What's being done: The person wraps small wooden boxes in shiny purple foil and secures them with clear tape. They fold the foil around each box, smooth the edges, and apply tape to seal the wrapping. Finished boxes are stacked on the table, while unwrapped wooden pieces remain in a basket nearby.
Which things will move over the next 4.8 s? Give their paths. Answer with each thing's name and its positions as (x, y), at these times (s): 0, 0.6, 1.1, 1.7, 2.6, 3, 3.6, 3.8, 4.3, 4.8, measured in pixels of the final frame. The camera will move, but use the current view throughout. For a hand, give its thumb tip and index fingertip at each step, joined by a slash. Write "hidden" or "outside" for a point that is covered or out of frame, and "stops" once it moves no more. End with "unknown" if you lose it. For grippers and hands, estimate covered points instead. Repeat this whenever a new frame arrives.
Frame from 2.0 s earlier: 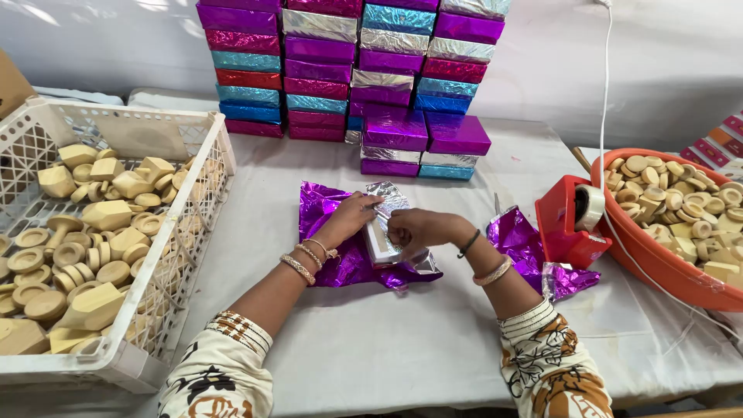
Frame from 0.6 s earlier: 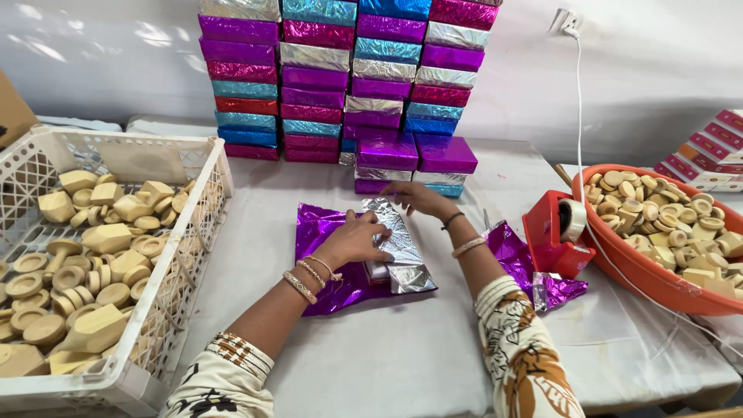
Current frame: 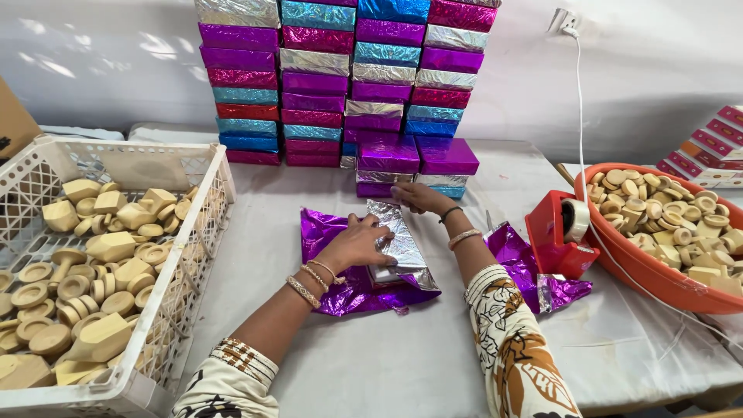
right hand: (394, 188)/(396, 201) (396, 179)/(404, 194) (403, 210)/(388, 201) (391, 208)/(385, 205) (399, 208)/(399, 202) (397, 213)/(395, 210) (400, 205)/(392, 199) (396, 215)/(391, 208) stops

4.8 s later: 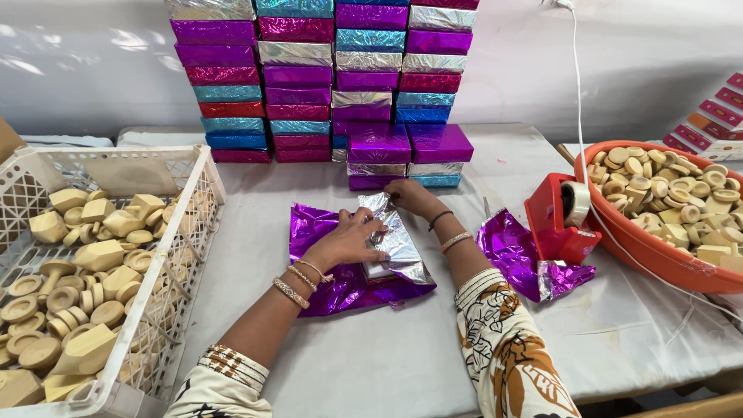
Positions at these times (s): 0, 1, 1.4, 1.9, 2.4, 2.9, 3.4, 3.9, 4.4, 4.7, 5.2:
left hand: (384, 260)/(384, 228) (384, 261)/(383, 229) (384, 261)/(383, 229) (384, 261)/(384, 229) (386, 261)/(385, 229) (387, 261)/(385, 229) (386, 262)/(383, 229) (389, 261)/(379, 226) (389, 259)/(373, 219) stops
right hand: (391, 202)/(388, 194) (381, 185)/(390, 183) (391, 181)/(387, 176) (391, 192)/(391, 188) (392, 195)/(393, 193) (400, 200)/(389, 193) (396, 181)/(393, 184) (485, 162)/(486, 156) (594, 217)/(600, 226) (591, 217)/(597, 221) (593, 215)/(591, 221)

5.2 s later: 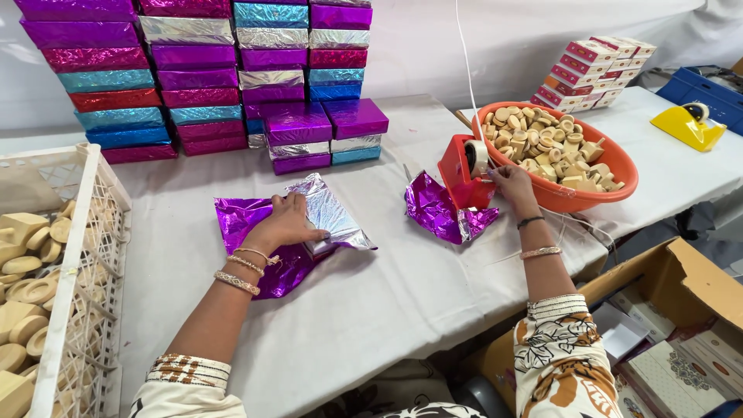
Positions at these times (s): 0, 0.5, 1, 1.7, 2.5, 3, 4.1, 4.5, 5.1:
purple and silver foil sheet: (294, 236) (293, 238) (298, 235) (298, 238) (300, 242) (301, 242) (299, 238) (305, 240) (327, 231)
piece of clear tape: hidden (490, 181) (494, 186) (340, 207) (314, 213) hidden hidden hidden hidden
left hand: (325, 238)/(300, 201) (325, 238)/(301, 204) (330, 238)/(304, 199) (332, 240)/(303, 203) (331, 241)/(306, 211) (332, 239)/(304, 204) (259, 228)/(220, 201) (271, 220)/(260, 184) (313, 190)/(304, 168)
right hand: (489, 170)/(489, 176) (493, 176)/(494, 177) (496, 185)/(496, 188) (342, 204)/(346, 199) (317, 216)/(315, 208) (317, 210)/(323, 195) (339, 242)/(315, 211) (335, 246)/(312, 214) (336, 247)/(305, 203)

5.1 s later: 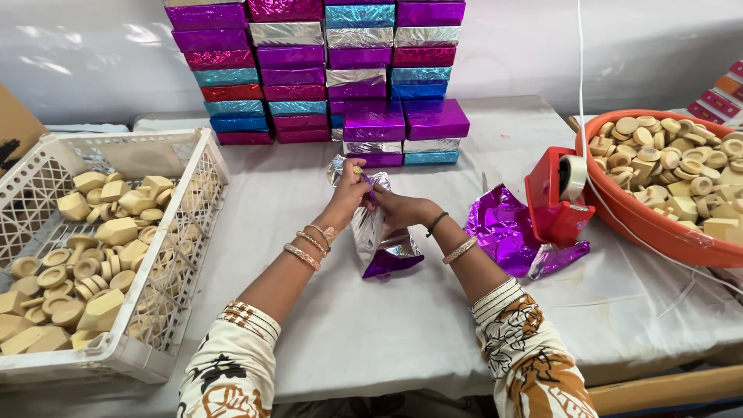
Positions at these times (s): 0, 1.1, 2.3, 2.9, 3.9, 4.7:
left hand: (369, 185)/(365, 163) (385, 189)/(378, 175) (346, 182)/(353, 179) (345, 182)/(344, 191) (392, 245)/(386, 230) (366, 256)/(373, 236)
right hand: (382, 243)/(362, 196) (394, 176)/(379, 172) (393, 208)/(395, 180) (396, 215)/(397, 183) (391, 210)/(395, 185) (385, 207)/(390, 187)

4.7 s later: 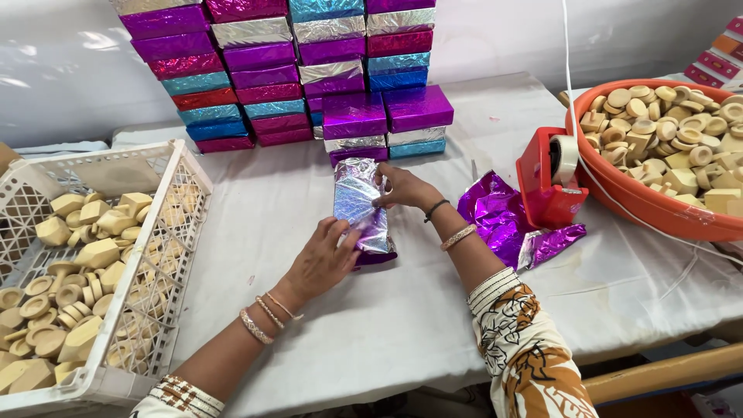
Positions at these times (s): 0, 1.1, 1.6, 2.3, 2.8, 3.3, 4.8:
left hand: (356, 257)/(360, 237) (353, 266)/(361, 262) (350, 212)/(347, 196) (378, 244)/(362, 195) (371, 229)/(370, 180) (374, 232)/(372, 178) (380, 234)/(377, 180)
right hand: (374, 204)/(377, 183) (372, 204)/(375, 192) (375, 202)/(377, 194) (377, 214)/(377, 194) (379, 215)/(375, 195) (383, 202)/(384, 181) (577, 170)/(583, 179)

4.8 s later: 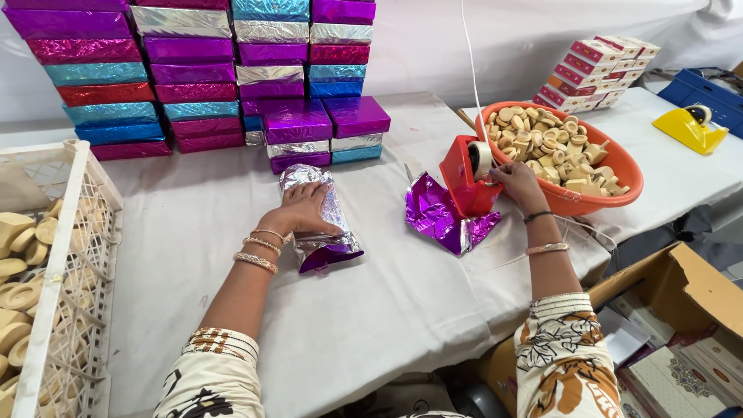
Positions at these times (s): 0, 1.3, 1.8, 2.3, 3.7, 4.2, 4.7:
piece of clear tape: hidden (445, 200) (340, 216) (339, 222) (340, 224) hidden hidden
right hand: (492, 172)/(495, 179) (449, 199)/(449, 200) (342, 216)/(346, 214) (340, 221)/(345, 216) (342, 223)/(345, 220) (353, 208)/(354, 212) (404, 187)/(402, 188)

